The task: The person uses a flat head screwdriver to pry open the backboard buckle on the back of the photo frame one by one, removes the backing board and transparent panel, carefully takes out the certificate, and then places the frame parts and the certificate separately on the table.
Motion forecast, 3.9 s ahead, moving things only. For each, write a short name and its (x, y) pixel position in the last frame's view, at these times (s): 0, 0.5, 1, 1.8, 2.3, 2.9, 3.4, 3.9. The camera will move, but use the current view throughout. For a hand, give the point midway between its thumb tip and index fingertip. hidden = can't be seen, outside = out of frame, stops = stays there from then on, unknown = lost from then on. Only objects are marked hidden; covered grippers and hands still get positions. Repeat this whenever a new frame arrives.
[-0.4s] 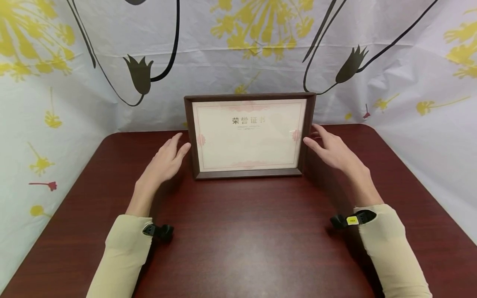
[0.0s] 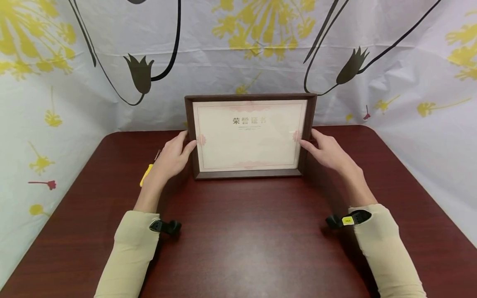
right hand: (306, 137) (307, 142) (306, 139) (315, 135) (312, 128) (310, 132) (311, 136) (315, 138)

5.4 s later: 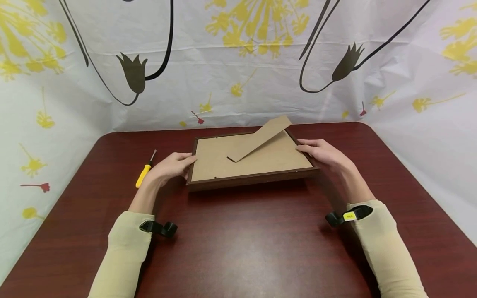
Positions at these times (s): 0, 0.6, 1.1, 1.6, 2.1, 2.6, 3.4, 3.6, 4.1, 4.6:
brown wooden photo frame: (251, 157) (250, 160) (250, 165) (250, 166) (251, 166) (252, 166) (251, 166) (251, 168) (249, 167) (246, 166)
right hand: (300, 143) (299, 149) (299, 154) (301, 158) (302, 159) (302, 160) (306, 164) (305, 162) (310, 168) (309, 162)

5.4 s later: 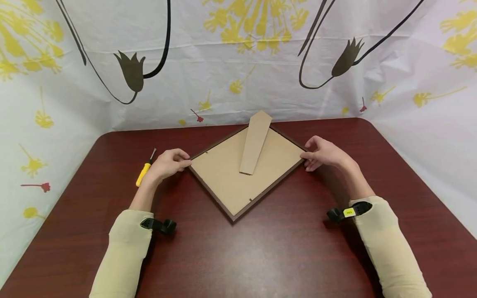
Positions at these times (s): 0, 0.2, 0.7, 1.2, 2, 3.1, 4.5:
left hand: (194, 161) (195, 160) (198, 171) (204, 175) (210, 170) (216, 168) (165, 151)
right hand: (308, 150) (306, 153) (301, 156) (294, 157) (291, 158) (286, 156) (285, 156)

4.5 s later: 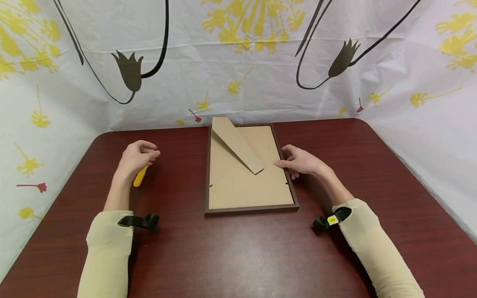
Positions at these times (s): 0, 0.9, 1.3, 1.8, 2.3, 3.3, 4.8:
yellow-handled flat head screwdriver: (142, 171) (143, 168) (145, 167) (148, 155) (159, 145) (181, 143) (234, 170)
left hand: (163, 151) (152, 164) (151, 167) (155, 155) (166, 145) (188, 148) (240, 175)

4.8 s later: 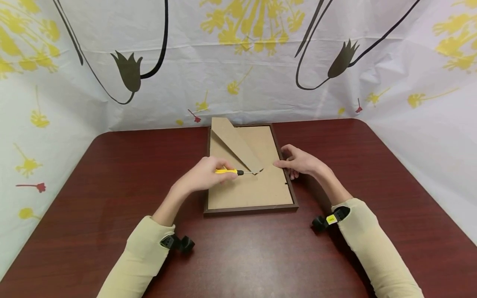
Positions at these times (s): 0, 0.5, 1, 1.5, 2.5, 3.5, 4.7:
yellow-handled flat head screwdriver: (233, 171) (242, 178) (256, 180) (264, 181) (271, 176) stops
left hand: (240, 176) (247, 182) (261, 184) (269, 184) (276, 181) (277, 176) (278, 176)

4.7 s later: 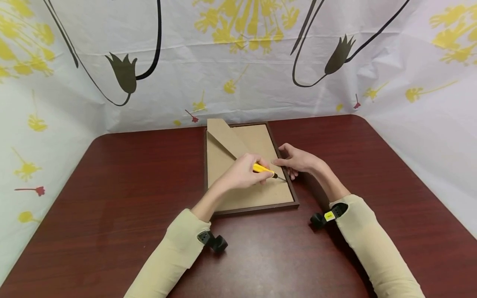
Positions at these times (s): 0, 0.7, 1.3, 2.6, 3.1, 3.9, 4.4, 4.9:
yellow-handled flat head screwdriver: (269, 172) (279, 165) (293, 162) (268, 177) (253, 174) (228, 164) (228, 169) (232, 179)
left hand: (275, 174) (287, 170) (300, 164) (269, 180) (253, 180) (228, 170) (226, 174) (230, 186)
right hand: (280, 156) (281, 156) (288, 169) (280, 156) (279, 157) (284, 160) (284, 159) (282, 156)

